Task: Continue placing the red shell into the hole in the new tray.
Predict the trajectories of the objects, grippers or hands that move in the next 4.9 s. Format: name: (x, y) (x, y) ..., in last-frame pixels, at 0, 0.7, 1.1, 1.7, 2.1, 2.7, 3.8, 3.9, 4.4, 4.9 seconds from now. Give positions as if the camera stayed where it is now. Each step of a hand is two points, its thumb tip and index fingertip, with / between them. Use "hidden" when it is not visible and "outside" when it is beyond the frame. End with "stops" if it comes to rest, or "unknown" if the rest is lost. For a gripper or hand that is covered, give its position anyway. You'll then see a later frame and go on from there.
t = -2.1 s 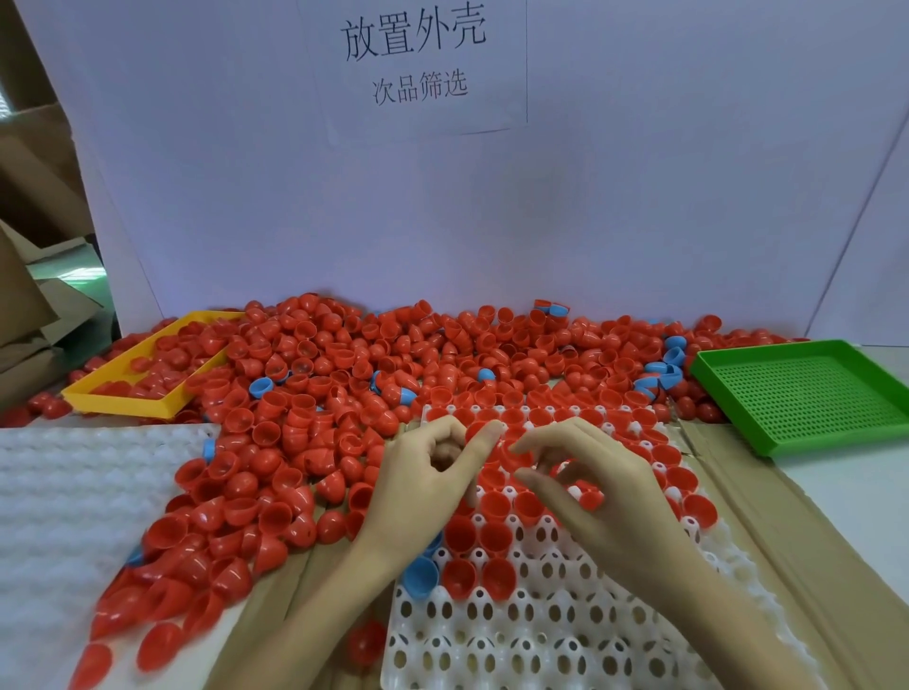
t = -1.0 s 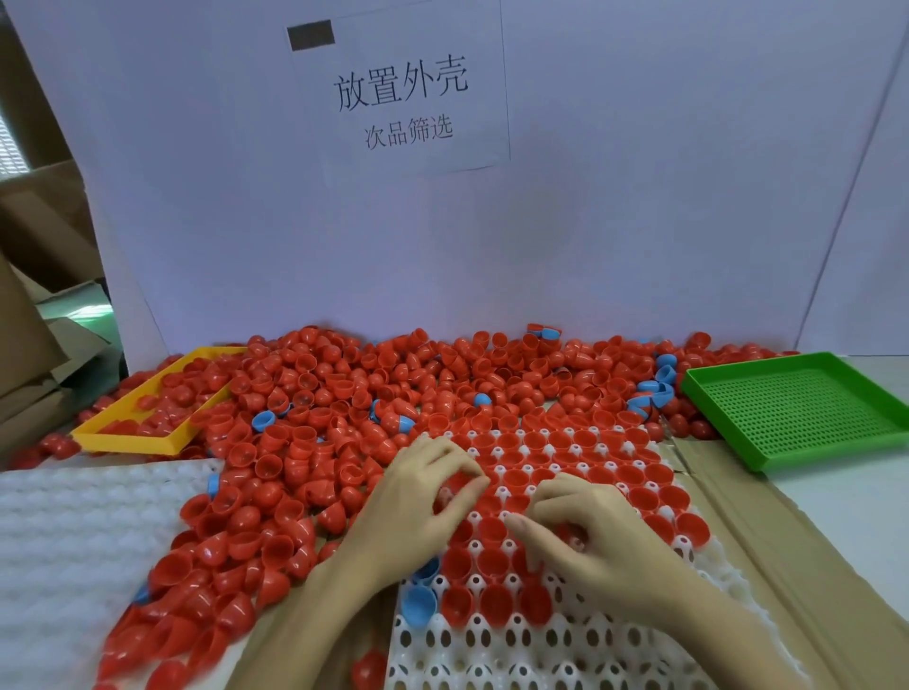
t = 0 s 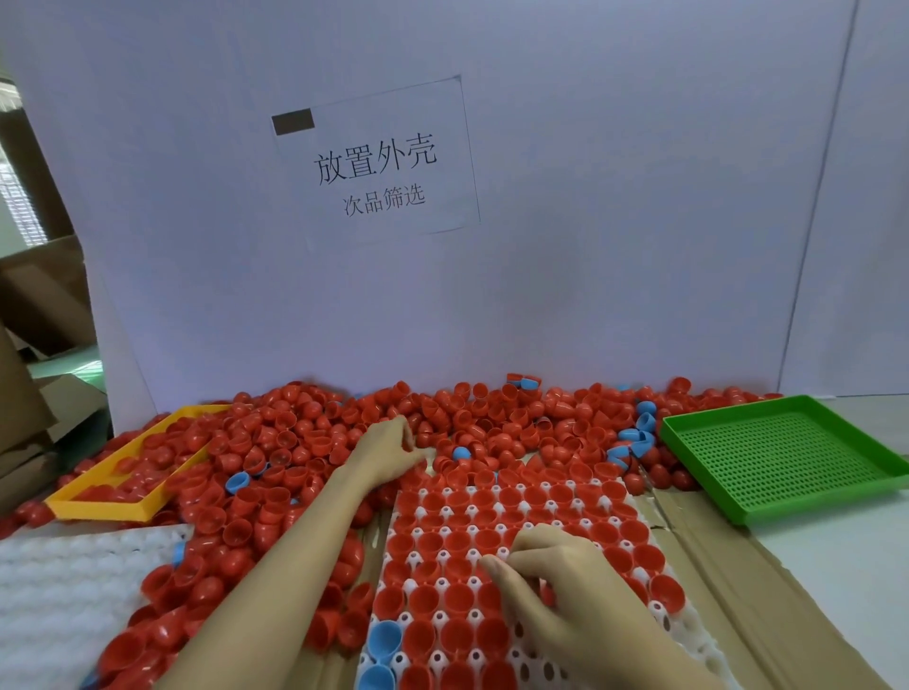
red hinged plastic shell: hidden hidden hidden (437, 469) (388, 482) (473, 544) (523, 595) (529, 599) (533, 668) (536, 669)
left hand: (430, 449)/(409, 445) (387, 452)/(393, 407) (391, 450)/(399, 427) (424, 484)/(441, 465) (363, 480)/(354, 432) (469, 528)/(479, 516) (415, 508)/(428, 513) (402, 508)/(411, 511) (388, 510)/(394, 494) (376, 521)/(383, 502)
right hand: (483, 557)/(509, 613) (498, 539)/(527, 604) (498, 544)/(517, 600) (505, 531)/(504, 570) (504, 535)/(503, 464) (477, 569)/(463, 523) (512, 591)/(534, 601) (506, 600)/(536, 619) (484, 589)/(518, 661) (485, 590)/(532, 662)

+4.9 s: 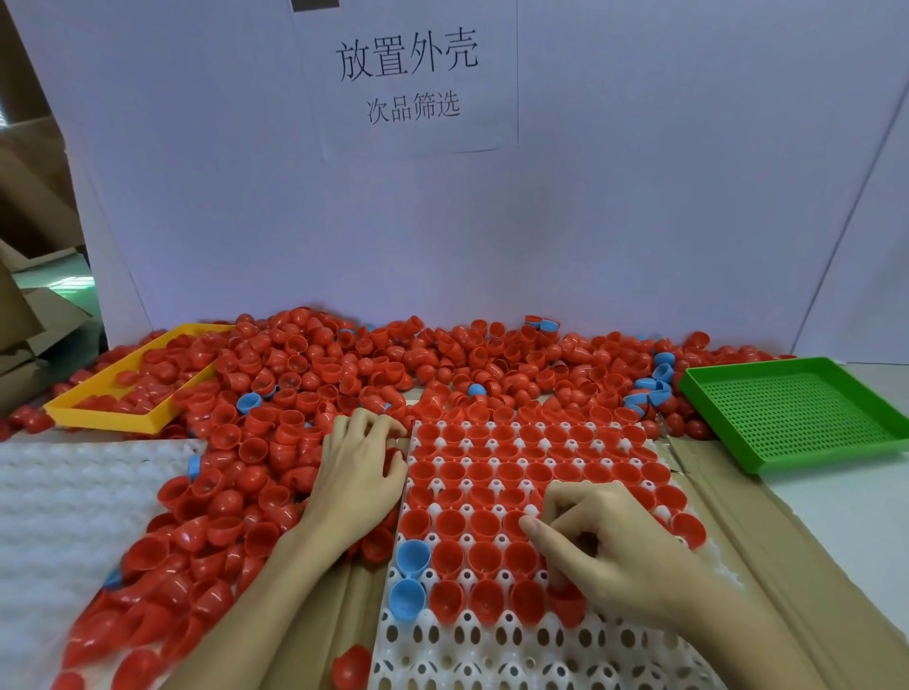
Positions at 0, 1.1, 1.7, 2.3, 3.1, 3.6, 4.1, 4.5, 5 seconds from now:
left hand: (396, 448)/(402, 430) (372, 410)/(395, 392) (378, 436)/(399, 412) (394, 424)/(407, 424) (472, 361)/(482, 342) (513, 430)/(520, 405) (504, 486)/(514, 452) (337, 427)/(329, 407) (359, 388)/(351, 365)
right hand: (521, 516)/(563, 583) (534, 493)/(555, 563) (543, 475)/(524, 475) (541, 481)/(528, 484) (540, 479)/(524, 484) (560, 458)/(553, 427) (533, 481)/(528, 464) (550, 473)/(531, 472) (547, 478)/(528, 482)

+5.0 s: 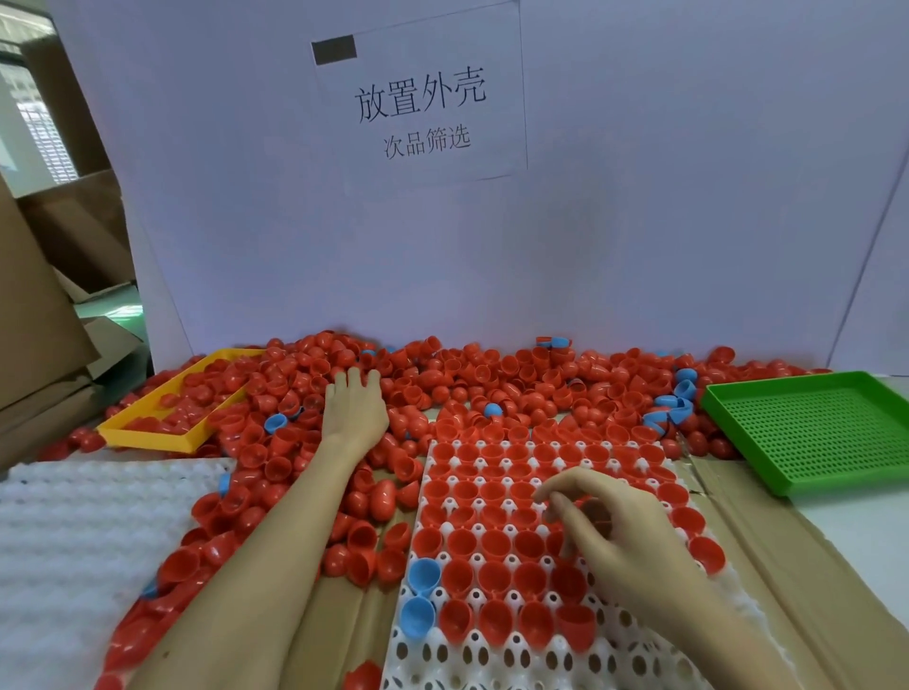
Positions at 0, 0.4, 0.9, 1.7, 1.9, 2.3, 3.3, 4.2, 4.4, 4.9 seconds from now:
red hinged plastic shell: hidden hidden hidden (542, 463) (538, 470) (539, 466) (582, 514) (613, 605) stops
left hand: (379, 408)/(372, 385) (393, 407)/(390, 374) (397, 428)/(377, 401) (541, 497)/(529, 428) (522, 486)/(522, 446) (516, 472)/(521, 465) (499, 462)/(514, 453) (589, 635)/(588, 618) (528, 507)/(529, 510) (408, 447)/(414, 430)
right hand: (557, 498)/(537, 502) (554, 496)/(533, 504) (564, 493)/(542, 499) (555, 481)/(545, 452) (557, 475)/(543, 453) (553, 483)/(545, 446) (559, 530)/(586, 503) (579, 515)/(604, 541) (583, 505)/(606, 533) (577, 504)/(591, 538)

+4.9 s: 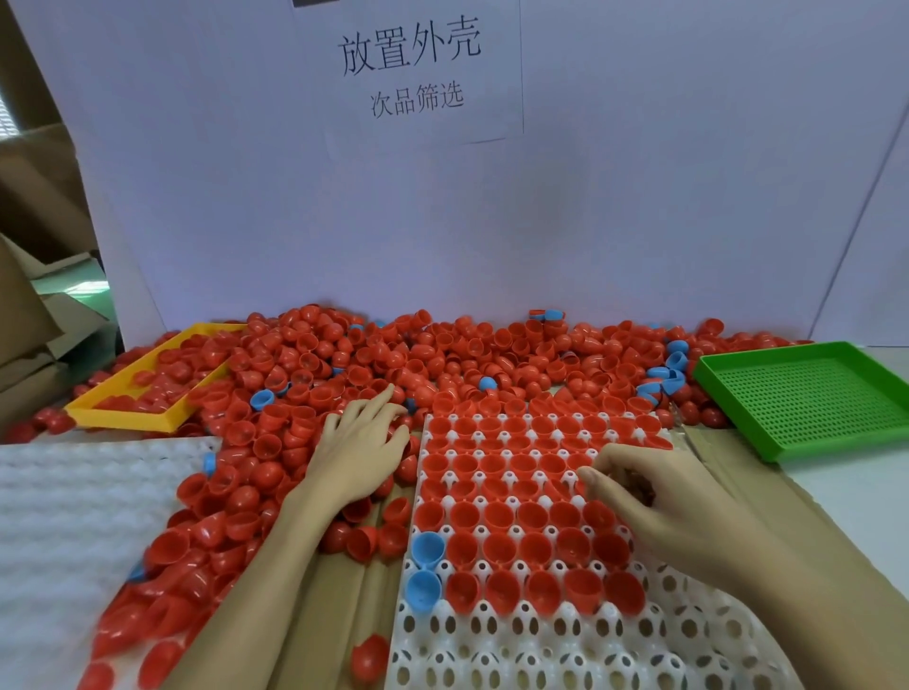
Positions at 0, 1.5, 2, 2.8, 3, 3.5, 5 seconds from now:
red hinged plastic shell: hidden (543, 466) (630, 536) (660, 570) stops
left hand: (403, 422)/(408, 405) (534, 474)/(524, 419) (511, 461)/(520, 455) (479, 452)/(481, 449) (437, 431)/(440, 425) (448, 370)/(462, 369) (472, 387)/(482, 392)
right hand: (583, 475)/(596, 508) (565, 489)/(545, 457) (636, 579)/(662, 561) (622, 503)/(649, 534) (603, 471)/(641, 516) (603, 462)/(630, 508) (603, 462)/(624, 510)

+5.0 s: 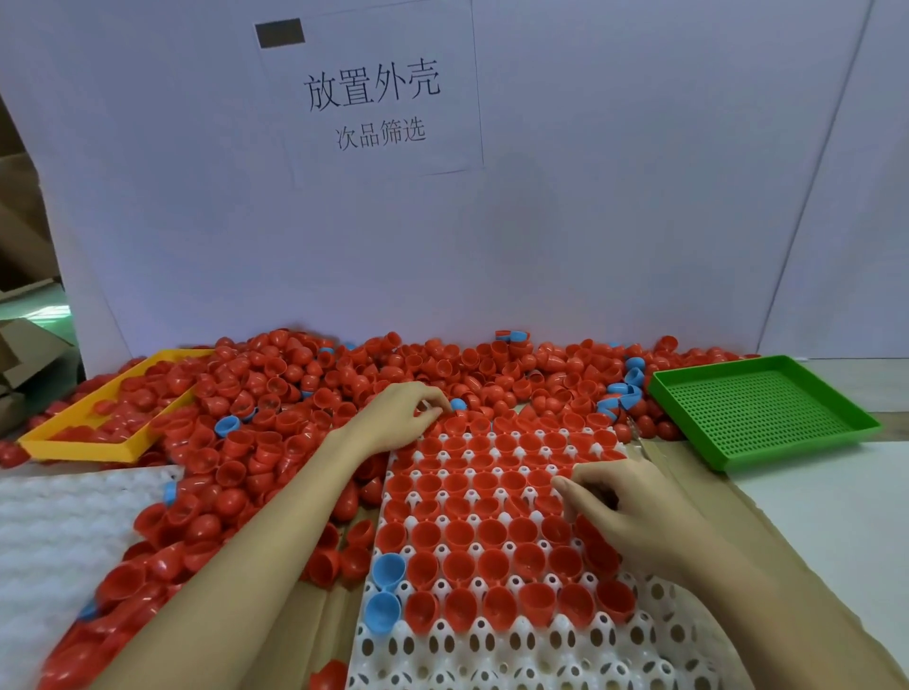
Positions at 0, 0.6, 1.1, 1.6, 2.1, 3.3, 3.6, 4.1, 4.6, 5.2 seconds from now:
red hinged plastic shell: hidden (404, 382) (475, 469) (497, 473) (516, 457) (633, 561) (650, 574) stops
left hand: (438, 407)/(448, 412) (422, 384)/(414, 374) (482, 475)/(477, 464) (468, 448)/(480, 459) (381, 442)/(367, 421) (640, 547)/(638, 538) (654, 566)/(638, 558) (514, 405)/(513, 392) (506, 396)/(510, 403) (457, 410)/(476, 395)
right hand: (556, 476)/(577, 522) (558, 473)/(579, 519) (526, 493)/(519, 459) (522, 490)/(512, 468) (537, 475)/(527, 453) (607, 442)/(581, 444) (615, 441)/(592, 445) (604, 448)/(581, 454) stops

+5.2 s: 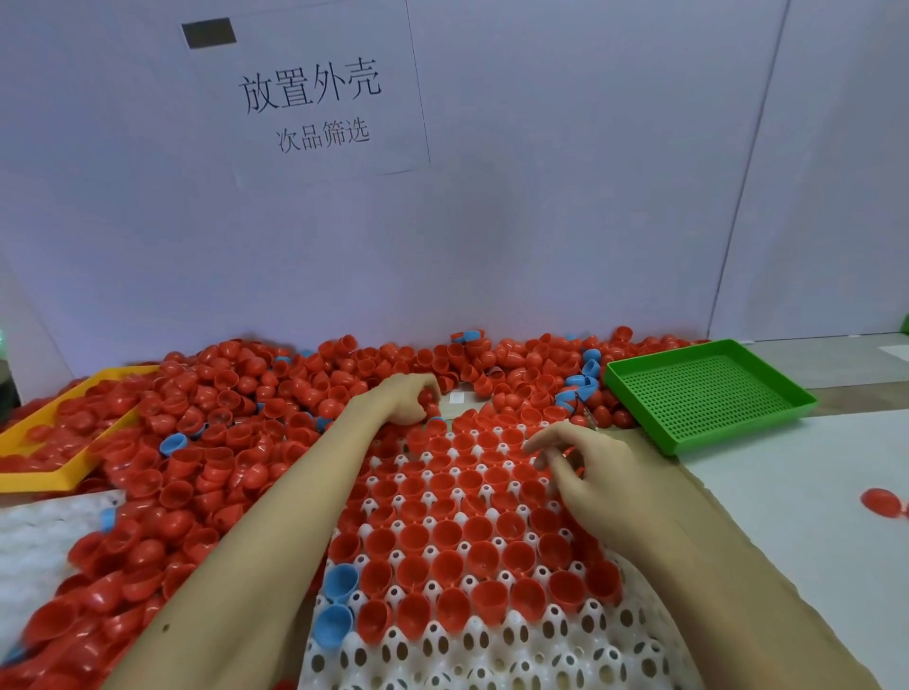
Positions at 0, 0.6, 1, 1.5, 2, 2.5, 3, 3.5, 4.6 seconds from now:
red hinged plastic shell: (429, 400) (426, 422) (431, 465) (461, 464) (429, 510) (568, 525) (631, 570) stops
left hand: (417, 413)/(436, 395) (420, 424)/(419, 397) (424, 466)/(428, 440) (443, 481)/(444, 447) (444, 501)/(447, 489) (566, 538)/(580, 535) (624, 552)/(627, 545) (585, 588)/(614, 545) (344, 411)/(342, 403)
right hand: (550, 445)/(527, 452) (519, 454)/(504, 438) (465, 487)/(454, 470) (475, 471)/(465, 476) (551, 406)/(516, 447) (563, 411)/(535, 451) (584, 408)/(554, 448) (566, 415)/(540, 455) (559, 413)/(531, 453)

